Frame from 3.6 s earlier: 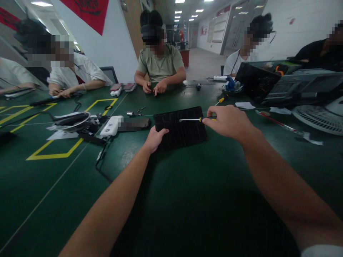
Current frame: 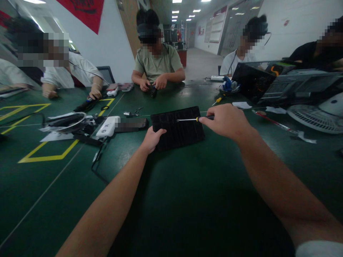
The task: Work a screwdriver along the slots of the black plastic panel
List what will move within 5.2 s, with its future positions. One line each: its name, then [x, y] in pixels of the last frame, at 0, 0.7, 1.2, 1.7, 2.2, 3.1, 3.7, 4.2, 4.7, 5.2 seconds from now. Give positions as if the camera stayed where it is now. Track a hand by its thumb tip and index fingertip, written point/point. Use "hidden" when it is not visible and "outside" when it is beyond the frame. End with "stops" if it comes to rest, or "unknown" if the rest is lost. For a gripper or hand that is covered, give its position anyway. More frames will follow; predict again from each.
right hand: [200, 119]/[207, 121] [205, 123]/[208, 119] [203, 122]/[207, 120] [201, 122]/[206, 121] [205, 123]/[206, 120] [203, 122]/[207, 120] [206, 124]/[206, 119] [207, 119]/[208, 114] [208, 117]/[206, 113] [208, 117]/[205, 113]

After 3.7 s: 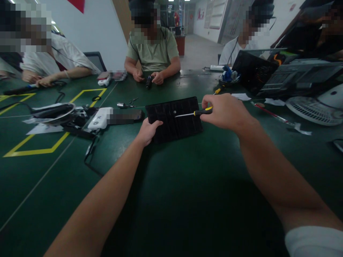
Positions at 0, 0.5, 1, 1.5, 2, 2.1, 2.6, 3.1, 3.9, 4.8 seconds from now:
right hand: [203, 116]/[203, 111] [204, 110]/[205, 105] [206, 109]/[203, 104] [205, 109]/[202, 104] [206, 109]/[203, 105] [206, 109]/[203, 105] [207, 110]/[203, 105] [207, 107]/[202, 104] [205, 109]/[201, 106] [200, 112]/[205, 111]

